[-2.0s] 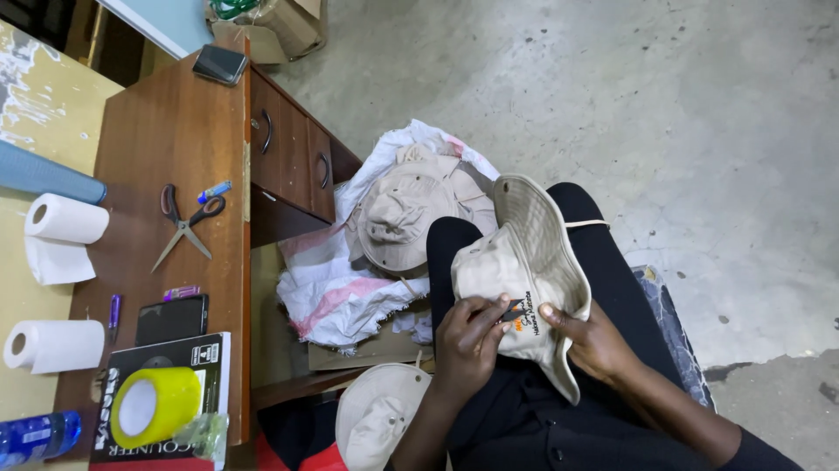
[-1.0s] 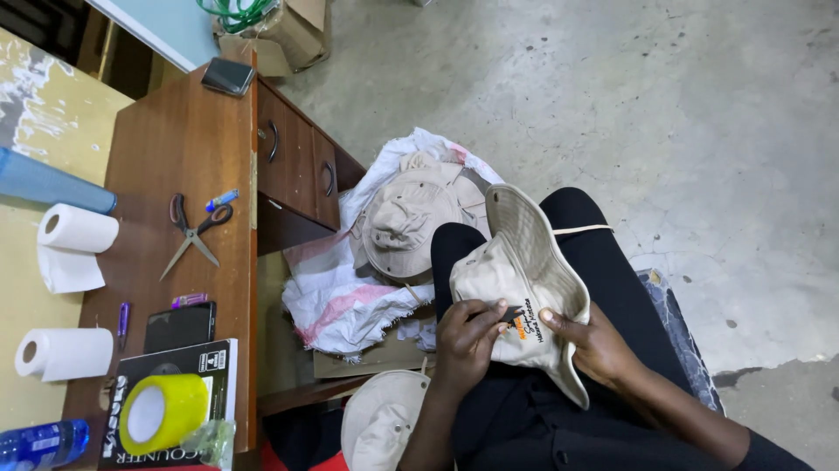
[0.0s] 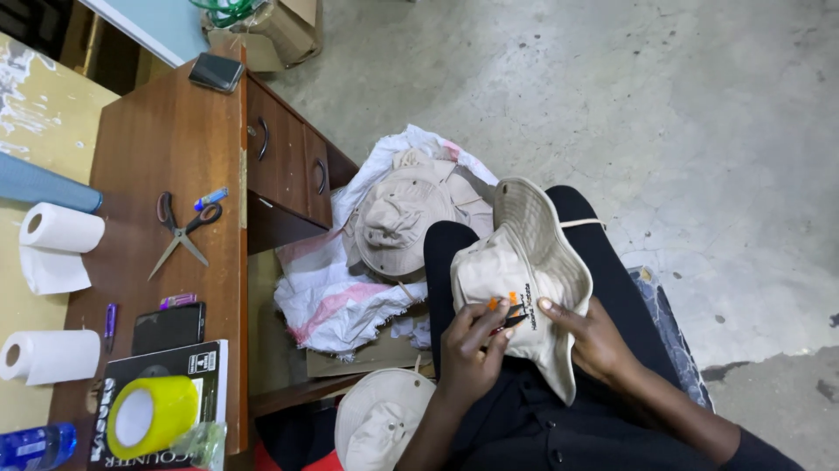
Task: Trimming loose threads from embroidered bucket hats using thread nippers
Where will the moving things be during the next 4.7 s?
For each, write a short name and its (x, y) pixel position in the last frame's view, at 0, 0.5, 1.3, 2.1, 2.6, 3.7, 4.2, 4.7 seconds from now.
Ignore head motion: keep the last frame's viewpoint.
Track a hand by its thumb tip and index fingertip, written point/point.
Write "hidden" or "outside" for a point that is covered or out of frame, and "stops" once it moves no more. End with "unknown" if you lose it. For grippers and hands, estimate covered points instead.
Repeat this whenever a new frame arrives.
right hand: (541, 306)/(529, 288) (539, 304)/(526, 292) (537, 305)/(524, 293) (534, 309)/(520, 300) (534, 309)/(526, 310) (534, 309)/(523, 301) stops

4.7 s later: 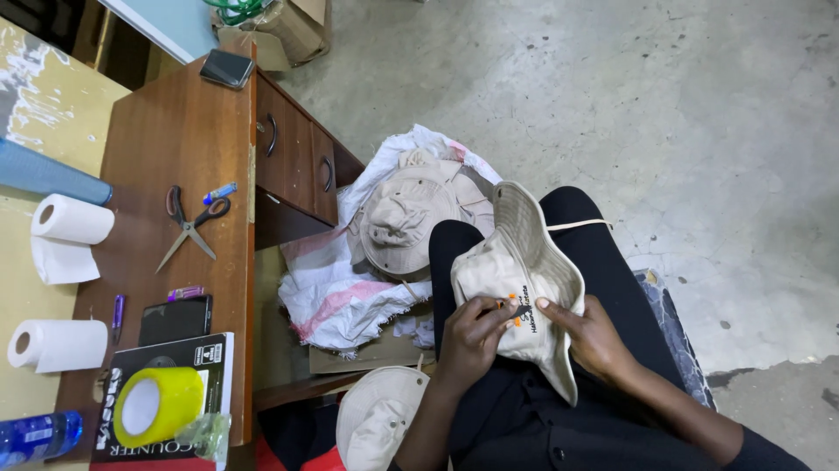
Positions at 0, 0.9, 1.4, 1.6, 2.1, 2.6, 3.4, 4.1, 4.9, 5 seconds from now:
small black thread nippers: (515, 311) hidden hidden (492, 317) (507, 304) (498, 304) (505, 309) (494, 309) (486, 344) (483, 357)
left hand: (506, 317)/(510, 297) (514, 352)/(536, 338) (450, 284)/(448, 260) (493, 312)/(485, 282) (496, 317)/(496, 290) (491, 322)/(493, 291) (504, 327)/(495, 297) (492, 320)/(489, 291) (519, 338)/(500, 305) (514, 346)/(515, 345)
right hand: (536, 299)/(527, 298) (546, 272)/(527, 284) (545, 294)/(527, 286) (534, 305)/(519, 293) (536, 303)/(523, 282) (542, 320)/(533, 297) (540, 296)/(527, 272) stops

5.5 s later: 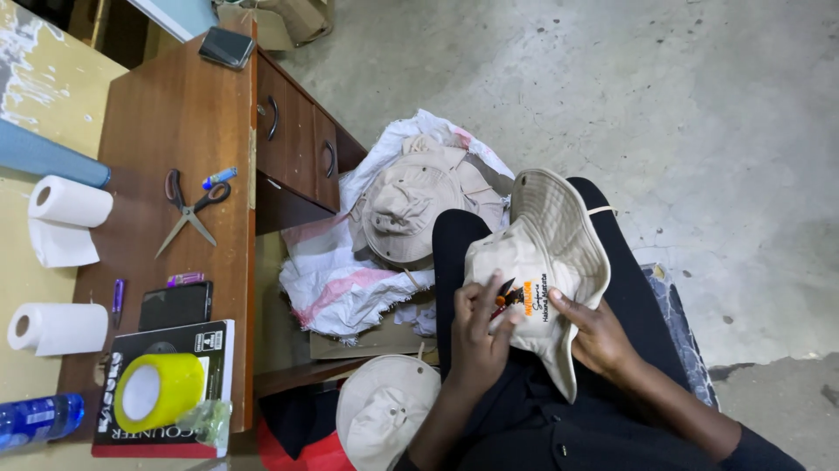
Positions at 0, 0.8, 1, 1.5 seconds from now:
left hand: (516, 314)/(495, 275) (505, 306)/(514, 287) (505, 308)/(513, 287) (504, 313)/(516, 297)

